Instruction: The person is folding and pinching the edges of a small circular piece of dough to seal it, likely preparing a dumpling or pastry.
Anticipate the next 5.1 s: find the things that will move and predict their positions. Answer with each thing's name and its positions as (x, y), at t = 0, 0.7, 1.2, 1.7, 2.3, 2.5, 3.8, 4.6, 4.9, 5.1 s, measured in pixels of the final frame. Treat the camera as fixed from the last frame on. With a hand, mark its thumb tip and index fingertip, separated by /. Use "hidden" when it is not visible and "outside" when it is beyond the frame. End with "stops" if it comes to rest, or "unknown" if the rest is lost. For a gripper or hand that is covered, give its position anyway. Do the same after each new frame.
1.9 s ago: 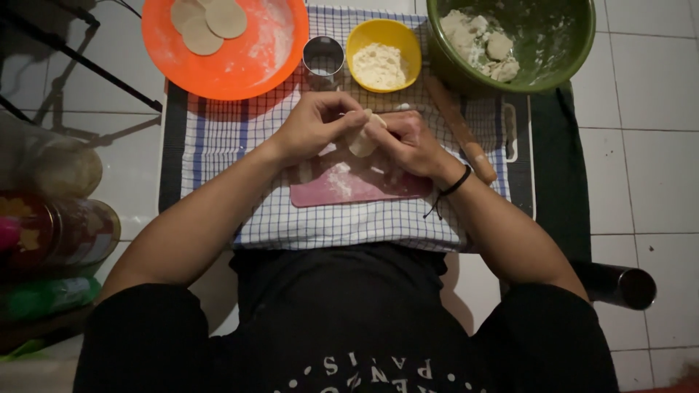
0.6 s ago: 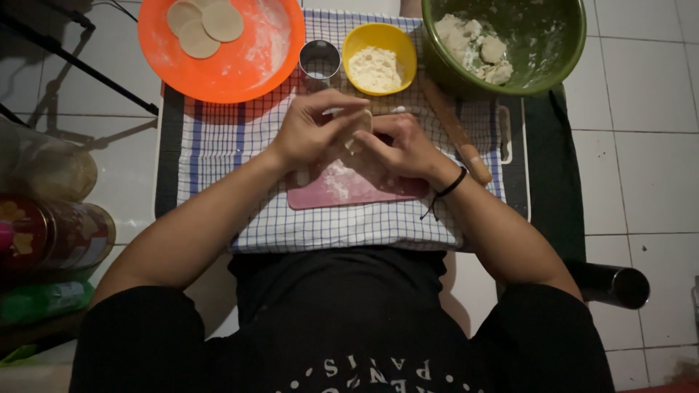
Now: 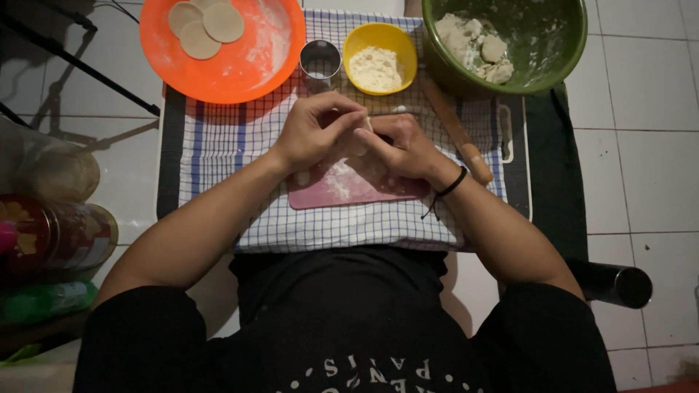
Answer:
round flat dough wrapper: (359, 132) (358, 131) (358, 131) (354, 121) (355, 118) (354, 119) (357, 129) (360, 134) (363, 124) (360, 127)
left hand: (362, 115)/(367, 109) (359, 109)/(363, 106) (365, 120)/(362, 109) (360, 104)/(362, 93) (362, 101)/(358, 111) (359, 97)/(358, 108) (365, 112)/(365, 112) (366, 118)/(368, 120) (358, 105)/(358, 112) (363, 107)/(367, 106)
right hand: (358, 131)/(369, 150) (357, 138)/(375, 149) (354, 136)/(361, 147) (360, 129)/(376, 148) (359, 126)/(376, 147) (362, 129)/(377, 152) (367, 124)/(381, 147) (365, 124)/(386, 148) (369, 118)/(388, 146) (371, 114)/(389, 144)

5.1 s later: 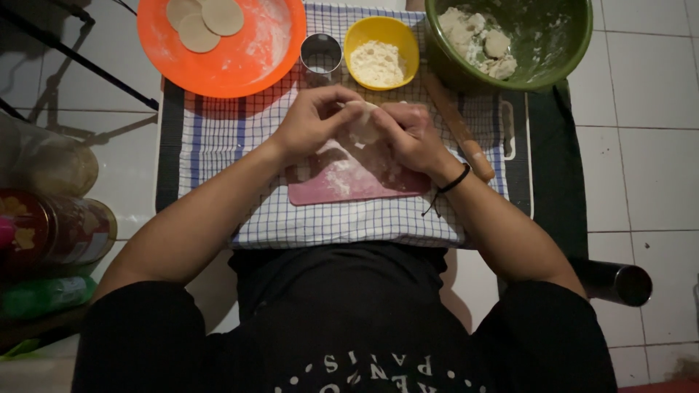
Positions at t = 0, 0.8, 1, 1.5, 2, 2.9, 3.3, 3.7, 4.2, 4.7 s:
right hand: (373, 108)/(390, 139) (362, 121)/(381, 146) (367, 118)/(386, 144) (367, 116)/(384, 144) (362, 123)/(379, 136) (357, 122)/(373, 141) (360, 124)/(374, 143) (357, 123)/(375, 140) (362, 123)/(377, 146) (353, 130)/(372, 139)

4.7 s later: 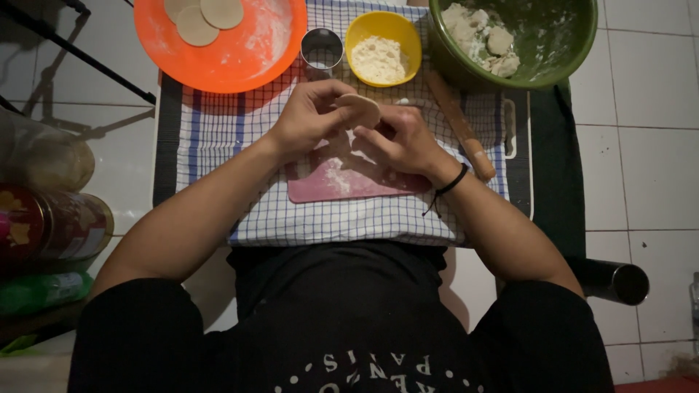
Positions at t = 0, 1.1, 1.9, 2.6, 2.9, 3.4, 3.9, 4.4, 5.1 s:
left hand: (364, 102)/(365, 93) (368, 104)/(366, 96) (368, 101)/(364, 90) (368, 103)/(365, 104) (367, 108)/(365, 109) (369, 91)/(367, 92) (371, 105)/(369, 104) (364, 88)/(365, 92) (368, 98)/(364, 93)
right hand: (355, 127)/(374, 137) (357, 118)/(370, 135) (362, 114)/(383, 133) (356, 118)/(375, 138) (360, 116)/(374, 139) (368, 112)/(384, 134) (364, 112)/(373, 132) (357, 125)/(370, 138) (361, 115)/(380, 128)

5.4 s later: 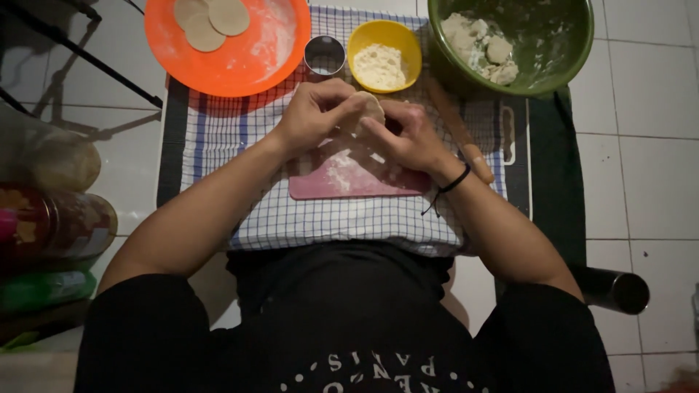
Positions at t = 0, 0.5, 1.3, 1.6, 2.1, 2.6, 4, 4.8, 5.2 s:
round flat dough wrapper: (362, 112) (364, 121) (367, 126) (369, 122) (368, 123) (372, 122) (372, 131) (365, 119) (362, 117)
left hand: (368, 98)/(367, 101) (370, 115)/(368, 111) (371, 115)/(369, 114) (369, 112)/(367, 113) (371, 104)/(370, 103) (373, 102)/(372, 99) (371, 127)/(365, 133) (373, 112)/(365, 122) (370, 104)/(366, 118)
right hand: (358, 116)/(379, 131) (364, 125)/(388, 139) (363, 131)/(389, 143) (362, 124)/(382, 138) (362, 122)/(388, 135) (369, 112)/(385, 130) (378, 115)/(398, 145) (367, 119)/(390, 145) (369, 125)/(390, 148)

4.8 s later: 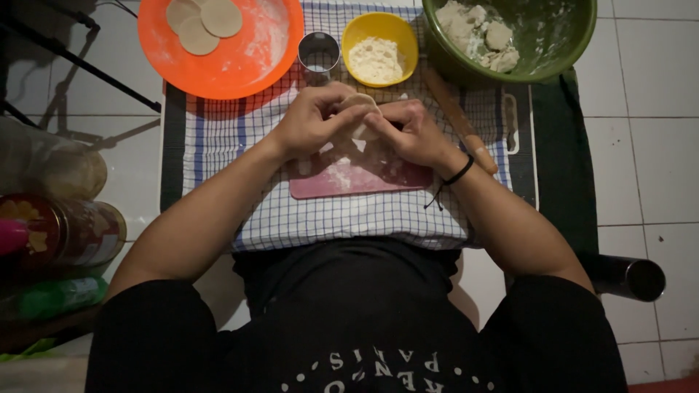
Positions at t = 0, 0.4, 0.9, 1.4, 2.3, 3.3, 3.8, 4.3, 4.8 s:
left hand: (367, 107)/(360, 118) (364, 99)/(361, 113) (371, 108)/(370, 105) (365, 115)/(364, 108) (366, 111)/(360, 114) (364, 110)/(361, 109) (368, 107)/(362, 104) stops
right hand: (362, 114)/(387, 140) (365, 120)/(388, 143) (360, 125)/(375, 143) (361, 125)/(374, 142) (356, 126)/(376, 142) (362, 111)/(376, 135) (358, 120)/(372, 137) (353, 128)/(362, 133) (352, 131)/(362, 131)

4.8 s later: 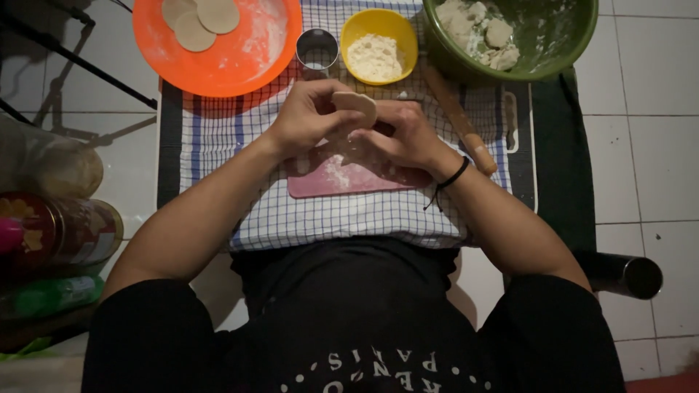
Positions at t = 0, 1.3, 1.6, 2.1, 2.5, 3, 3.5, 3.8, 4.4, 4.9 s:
round flat dough wrapper: (355, 109) (353, 102) (358, 109) (356, 105) (358, 106) (362, 109) (362, 114) (366, 108) (370, 101) (377, 95)
left hand: (365, 113)/(362, 98) (357, 103)/(358, 100) (361, 105)/(357, 117) (362, 103)/(353, 105) (356, 90)/(358, 96) (362, 96)/(367, 94) (364, 101)/(367, 96) (362, 95)/(365, 91) (366, 100)/(373, 57) (368, 85)/(366, 57)
right hand: (352, 130)/(362, 129) (350, 121)/(367, 124) (351, 124)/(369, 134) (356, 120)/(372, 134) (362, 112)/(380, 134) (362, 112)/(384, 138) (360, 114)/(384, 138) (361, 109)/(387, 135) (368, 104)/(382, 131) (377, 90)/(391, 123)

